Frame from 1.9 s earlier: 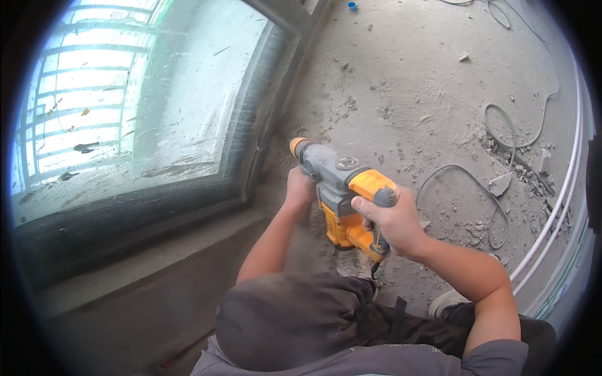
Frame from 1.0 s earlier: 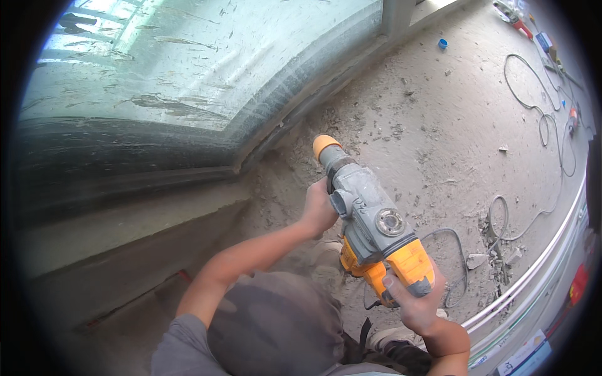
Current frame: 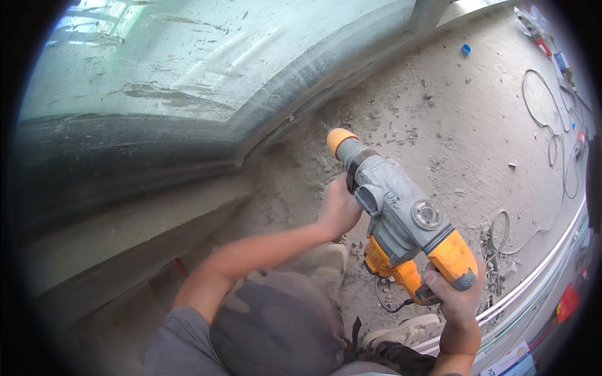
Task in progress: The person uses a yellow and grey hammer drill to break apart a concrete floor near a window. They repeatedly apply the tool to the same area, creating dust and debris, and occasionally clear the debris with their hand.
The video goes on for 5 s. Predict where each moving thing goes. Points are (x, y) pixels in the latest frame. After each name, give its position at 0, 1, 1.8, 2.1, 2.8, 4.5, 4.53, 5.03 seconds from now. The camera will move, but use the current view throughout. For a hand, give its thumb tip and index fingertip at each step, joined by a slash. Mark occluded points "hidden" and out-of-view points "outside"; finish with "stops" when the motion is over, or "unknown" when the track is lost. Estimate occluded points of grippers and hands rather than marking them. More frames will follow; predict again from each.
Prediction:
yellow and grey hammer drill: (397, 224) (468, 280) (467, 275) (460, 280) (464, 280) (418, 171) (418, 173) (402, 184)
left hand: (370, 186)/(367, 178) (360, 128)/(325, 104) (349, 115)/(328, 102) (345, 119)/(320, 106) (389, 160)/(374, 129) (386, 156)/(380, 160) (384, 156)/(379, 160) (369, 155)/(365, 161)
right hand: (425, 274)/(433, 249) (468, 322)/(482, 309) (474, 308)/(481, 297) (467, 312)/(474, 304) (471, 312)/(479, 300) (491, 113)/(479, 141) (491, 121)/(480, 145) (475, 167)/(456, 166)

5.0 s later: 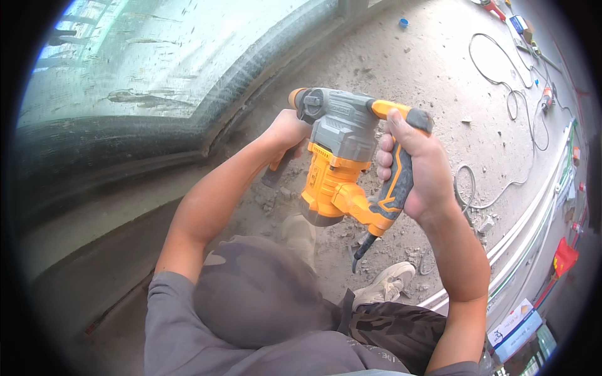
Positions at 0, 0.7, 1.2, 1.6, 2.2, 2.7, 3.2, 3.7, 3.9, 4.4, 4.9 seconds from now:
yellow and grey hammer drill: (342, 146) (317, 172) (335, 197) (325, 180) (310, 189) (342, 213) (334, 212) (317, 190) (322, 183) (318, 187) (372, 228)
left hand: (316, 129)/(313, 135) (300, 131)/(289, 141) (306, 171)/(302, 173) (301, 150)/(300, 160) (291, 155)/(291, 160) (320, 177)/(316, 182) (322, 173)/(316, 183) (309, 156)/(311, 157) (309, 151)/(312, 155) (304, 152)/(299, 162) (335, 193)/(335, 189)
right hand: (391, 112)/(379, 117) (345, 182)/(343, 181) (378, 208)/(372, 203) (356, 183)/(350, 177) (327, 212)/(329, 199) (377, 242)/(373, 231) (356, 245)/(358, 232) (337, 191)/(335, 198) (346, 176)/(345, 181) (352, 187)/(349, 189) (417, 257)/(413, 234)

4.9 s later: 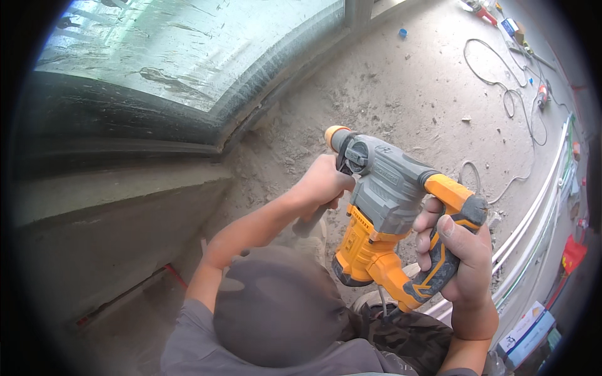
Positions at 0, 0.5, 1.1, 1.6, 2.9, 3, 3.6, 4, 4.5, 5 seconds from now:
yellow and grey hammer drill: (388, 207) (344, 178) (335, 163) (373, 162) (358, 160) (362, 146) (382, 201) (348, 200) (351, 172) (390, 169)
left hand: (349, 182)/(348, 180) (333, 146)/(325, 163) (324, 139)/(321, 151) (342, 148)/(339, 149) (339, 151)/(339, 153) (339, 143)/(339, 147) (354, 181)/(351, 182) (334, 166)/(330, 175) (336, 143)/(333, 154) (359, 163)/(356, 160)
right hand: (436, 214)/(428, 199) (364, 165)/(366, 169) (355, 131)/(352, 141) (420, 148)/(413, 154) (403, 85)/(387, 116) (403, 61)/(389, 94) (434, 200)/(425, 199) (356, 217)/(363, 213) (374, 154)/(372, 158) (436, 110)/(427, 134)

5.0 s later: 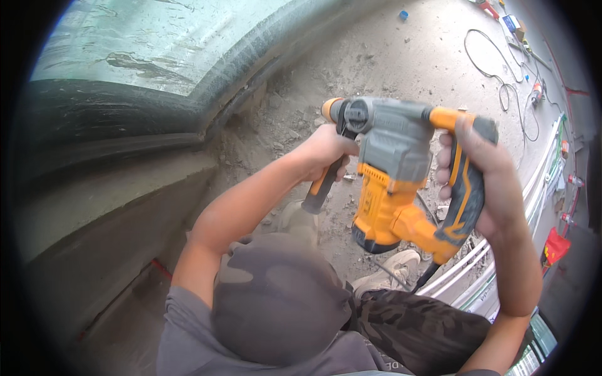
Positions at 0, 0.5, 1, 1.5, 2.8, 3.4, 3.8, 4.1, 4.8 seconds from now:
yellow and grey hammer drill: (394, 164) (403, 131) (359, 183) (379, 208) (347, 181) (329, 166) (331, 170) (340, 140) (388, 64)
left hand: (356, 151)/(352, 148) (363, 132)/(355, 130) (329, 153)/(325, 156) (350, 174)/(346, 176) (328, 147)/(322, 155) (325, 123)/(319, 135) (324, 134)/(323, 139) (330, 119)/(328, 125) (357, 78)/(352, 89)
right hand: (459, 112)/(442, 134) (451, 60)/(448, 87) (410, 168)/(400, 170) (416, 236)/(409, 224) (374, 193)/(372, 194) (355, 177)/(355, 174) (333, 169)/(337, 171) (375, 113)/(367, 127) outside/(410, 6)

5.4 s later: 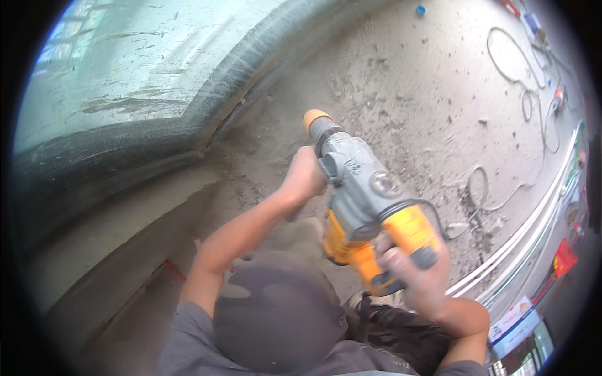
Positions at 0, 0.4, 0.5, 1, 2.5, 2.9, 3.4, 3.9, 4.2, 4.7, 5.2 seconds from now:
yellow and grey hammer drill: (363, 207) (333, 206) (330, 203) (333, 214) (354, 191) (368, 208) (356, 181) (352, 199) (354, 189) (373, 205) (344, 169)
left hand: (338, 161)/(335, 162) (319, 155)/(309, 165) (317, 152)/(306, 163) (319, 161)/(311, 160) (312, 158)/(308, 158) (323, 171)/(317, 163) (309, 148)/(307, 143) (313, 162)/(311, 157) (311, 152)/(309, 148) (338, 166)/(328, 161) (327, 127)/(327, 135)
right hand: (388, 246)/(392, 225) (353, 236)/(352, 227) (355, 230)/(353, 225) (345, 256)/(346, 241) (391, 216)/(387, 209) (406, 235)/(400, 228) (391, 202)/(387, 197) (380, 238)/(377, 232) (385, 218)/(381, 211) (398, 241)/(398, 229) (324, 229)/(352, 190)

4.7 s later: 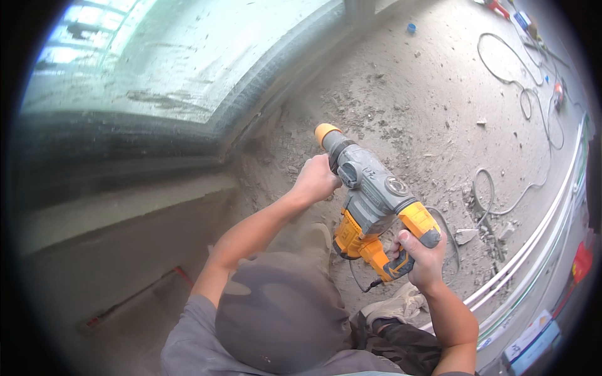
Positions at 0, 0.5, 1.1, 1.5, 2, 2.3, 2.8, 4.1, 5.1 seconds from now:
yellow and grey hammer drill: (374, 204) (341, 162) (323, 117) (338, 104) (366, 173) (366, 202) (357, 198) (369, 196) (370, 172)
left hand: (343, 171)/(335, 168) (330, 133)/(331, 141) (316, 105)/(319, 113) (319, 103)/(321, 111) (336, 150)/(334, 151) (333, 176)/(329, 172) (322, 168)/(320, 165) (337, 171)/(332, 170) (336, 151)/(322, 158)
right hand: (397, 232)/(398, 223) (314, 193)/(343, 168) (245, 99)/(276, 101) (275, 84)/(301, 89) (394, 185)/(394, 174) (396, 222)/(395, 214) (389, 223)/(388, 217) (399, 218)/(398, 207) (410, 163)/(410, 165)

